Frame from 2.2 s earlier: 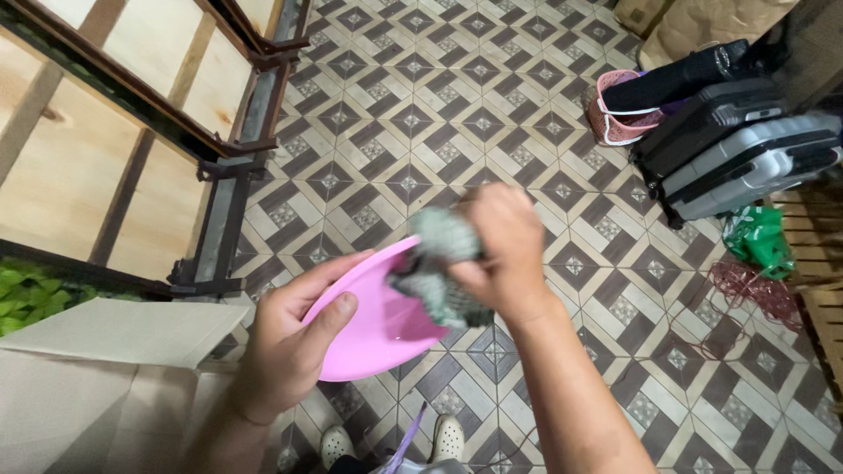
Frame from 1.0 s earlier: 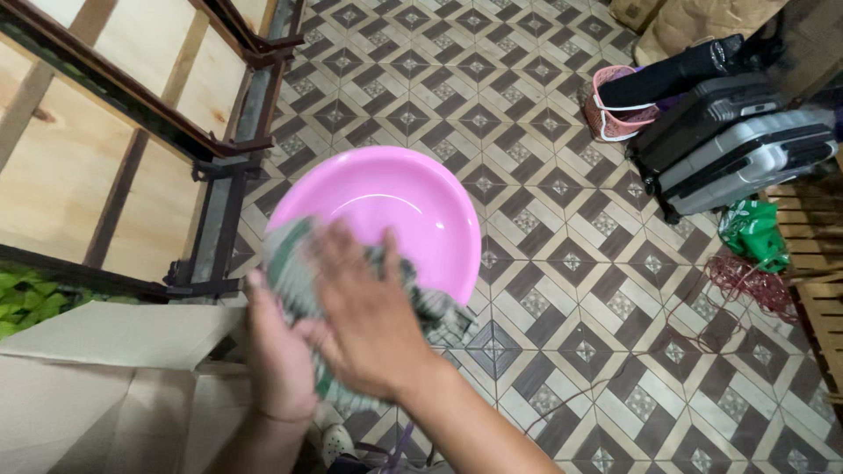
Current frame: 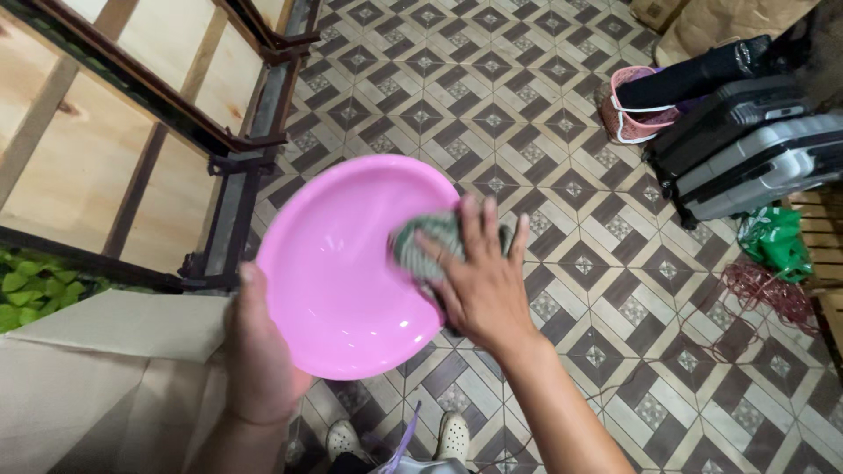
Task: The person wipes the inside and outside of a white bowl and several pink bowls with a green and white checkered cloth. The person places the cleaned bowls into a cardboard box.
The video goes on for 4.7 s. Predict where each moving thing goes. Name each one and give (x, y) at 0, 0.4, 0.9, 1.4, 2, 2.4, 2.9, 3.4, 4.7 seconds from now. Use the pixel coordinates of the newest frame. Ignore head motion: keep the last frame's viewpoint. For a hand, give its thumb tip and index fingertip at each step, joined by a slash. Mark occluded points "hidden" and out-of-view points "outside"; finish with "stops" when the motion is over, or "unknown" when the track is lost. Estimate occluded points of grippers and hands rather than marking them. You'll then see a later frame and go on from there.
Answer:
shallow pink plastic bowl: (362, 266) (346, 233) (387, 281) (365, 256) (388, 260) (369, 260) (387, 256) (392, 279) (356, 409)
green and white checkered cloth: (441, 253) (379, 316) (435, 217) (408, 275) (393, 273) (375, 319) (316, 305) (410, 251) (444, 334)
left hand: (241, 267)/(302, 244) (216, 248)/(286, 222) (297, 283)/(340, 276) (239, 261)/(301, 227) (269, 256)/(328, 229) (248, 253)/(311, 229) (260, 265)/(307, 243) (277, 281)/(329, 267) (319, 450)/(316, 373)
right hand: (425, 276)/(412, 233) (350, 361)/(320, 317) (426, 212)/(441, 177) (414, 275)/(405, 241) (412, 269)/(395, 226) (392, 341)/(353, 299) (317, 334)/(302, 269) (411, 246)/(404, 206) (416, 318)/(417, 282)

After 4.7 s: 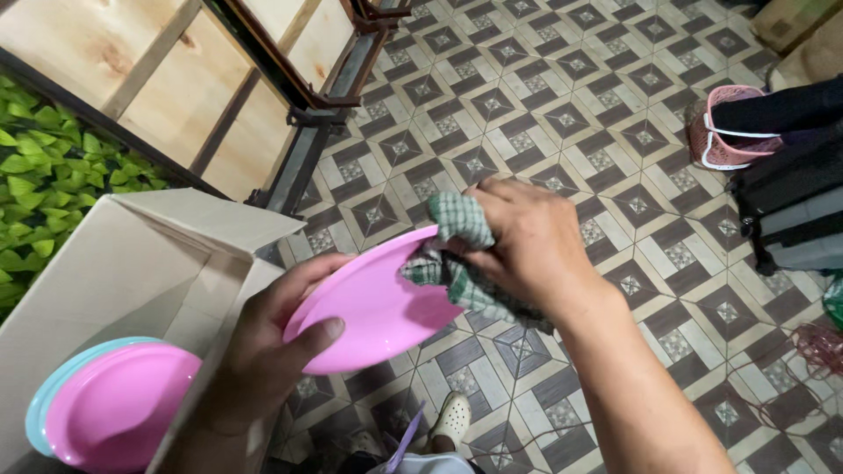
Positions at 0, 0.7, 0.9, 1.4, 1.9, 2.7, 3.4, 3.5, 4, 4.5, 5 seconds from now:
shallow pink plastic bowl: (375, 300) (320, 380) (329, 380) (330, 367) (374, 268) (349, 281) (334, 336) (336, 325) (322, 304) (288, 274) (305, 273)
green and white checkered cloth: (468, 261) (396, 315) (324, 339) (320, 329) (493, 187) (253, 262) (401, 215) (379, 227) (283, 300) (312, 345) (352, 330)
left hand: (337, 320)/(349, 261) (286, 400)/(302, 346) (329, 360)/(318, 350) (351, 365)/(348, 339) (262, 300)/(308, 267) (218, 306)/(273, 264) (243, 320)/(273, 306) (254, 317)/(288, 299) (222, 335)/(289, 309) (195, 329)/(255, 284) (210, 324)/(265, 295)
right hand: (446, 241)/(454, 207) (388, 311)/(398, 271) (364, 318)/(359, 310) (356, 305)/(342, 297) (520, 158)/(518, 135) (272, 308)/(236, 236) (383, 245)/(387, 224) (362, 280)/(379, 221) (316, 322)/(293, 284) (328, 372)/(299, 337) (358, 332)/(346, 285)

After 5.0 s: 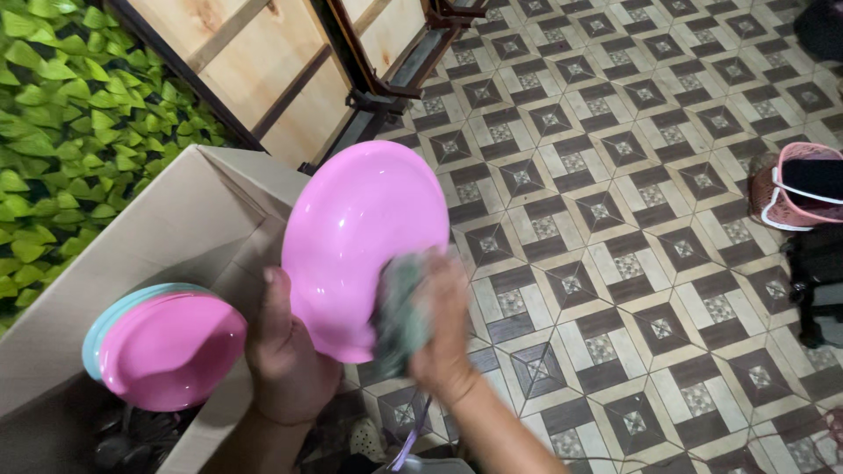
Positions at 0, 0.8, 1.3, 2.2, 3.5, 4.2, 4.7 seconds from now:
shallow pink plastic bowl: (365, 250) (381, 347) (386, 296) (411, 319) (383, 307) (343, 296) (292, 244)
green and white checkered cloth: (402, 313) (400, 283) (478, 238) (464, 231) (400, 233) (315, 240) (342, 312)
left hand: (272, 280)/(323, 265) (334, 316)/(358, 342) (314, 292)/(349, 302) (356, 299)/(393, 290) (276, 298)/(340, 277) (245, 290)/(304, 259) (190, 284)/(261, 250)
right hand: (406, 317)/(404, 269) (417, 291)/(408, 251) (474, 226)/(466, 217) (485, 227)/(479, 205) (400, 238)/(386, 210) (340, 237)/(309, 197) (329, 305)/(368, 253)

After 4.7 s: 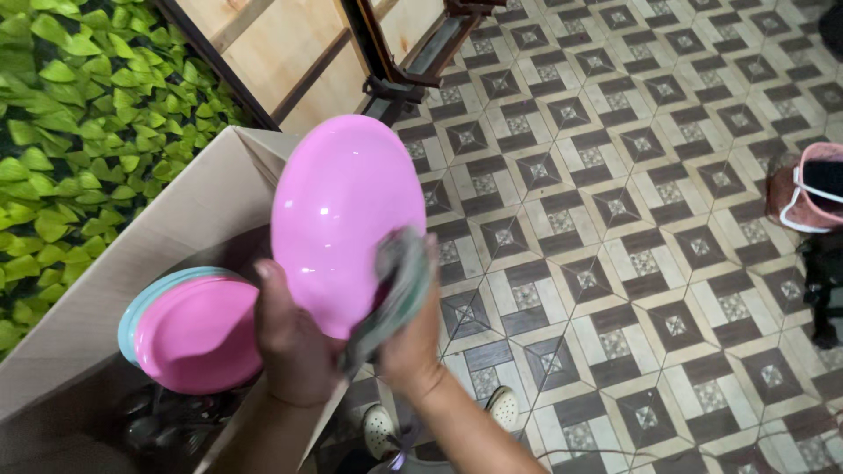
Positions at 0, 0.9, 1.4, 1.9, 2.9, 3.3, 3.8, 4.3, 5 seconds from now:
shallow pink plastic bowl: (348, 226) (377, 317) (308, 277) (242, 310) (179, 344) outside hidden hidden hidden
green and white checkered cloth: (393, 296) (352, 266) (409, 272) (355, 253) (276, 355) (126, 381) outside outside outside
left hand: (254, 261)/(315, 231) (329, 306)/(329, 270) (228, 362)/(230, 346) (186, 408)/(171, 365) (167, 461)/outside outside outside unknown
right hand: (381, 289)/(418, 239) (407, 262)/(369, 233) (395, 256)/(387, 247) (338, 255)/(335, 246) (263, 345)/(259, 336) (96, 348)/(90, 345) outside outside outside

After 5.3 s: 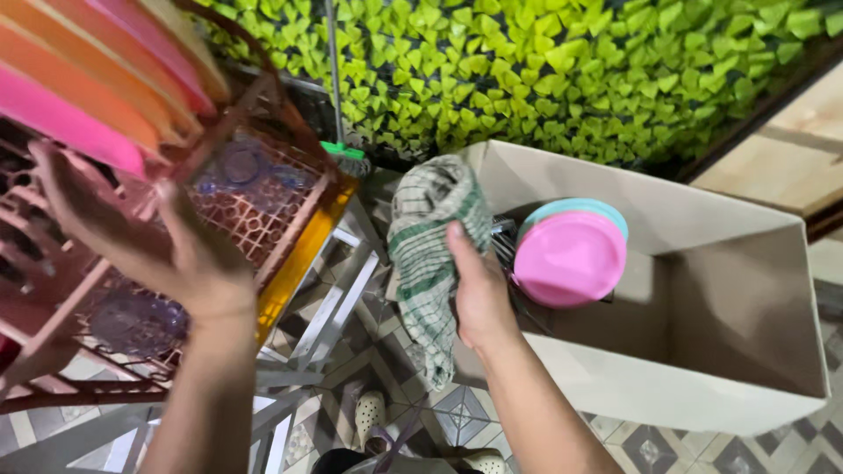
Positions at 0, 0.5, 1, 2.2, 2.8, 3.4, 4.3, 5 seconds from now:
green and white checkered cloth: (435, 257) (590, 319) (835, 465) (791, 392) outside outside (781, 401) (820, 451)
shallow pink plastic bowl: (569, 259) (569, 259) (570, 292) (568, 308) outside (811, 447) (669, 340) (693, 362)
left hand: (174, 177)/(63, 152) (596, 353)/(597, 289) (657, 364)/(665, 350) (635, 298)/(635, 289) outside outside (712, 287)/(727, 303) (755, 353)/(753, 342)
right hand: (457, 229)/(435, 214) (616, 310)/(578, 286) outside/(837, 424) (817, 395)/(817, 377) outside outside (760, 436)/(755, 393) outside/(807, 439)

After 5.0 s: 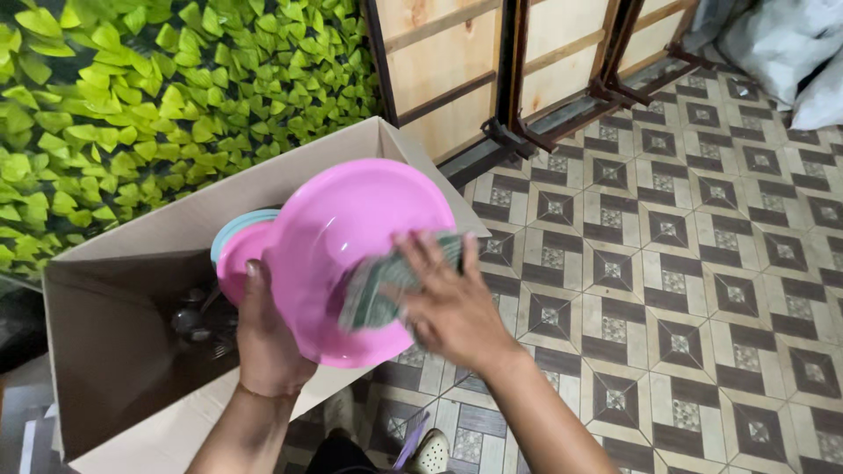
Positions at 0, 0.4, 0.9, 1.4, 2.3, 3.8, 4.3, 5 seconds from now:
green and white checkered cloth: (395, 280) (315, 287) (311, 189) (207, 206) (378, 238) (348, 203) (354, 271) (473, 216)
shallow pink plastic bowl: (361, 262) (329, 230) (308, 286) (230, 293) (296, 278) (311, 271) (301, 189) (309, 240)
left hand: (246, 263)/(298, 238) (204, 248)/(261, 226) (188, 262)/(251, 250) (198, 284)/(208, 261) (271, 281)/(273, 249) (298, 245)/(310, 228) (261, 242)/(243, 222) (288, 254)/(303, 243)
right hand: (396, 311)/(379, 280) (302, 343)/(299, 317) (283, 229)/(294, 184) (213, 244)/(210, 178) (357, 226)/(373, 213) (353, 223)/(369, 178) (363, 249)/(378, 236) (491, 192)/(504, 170)

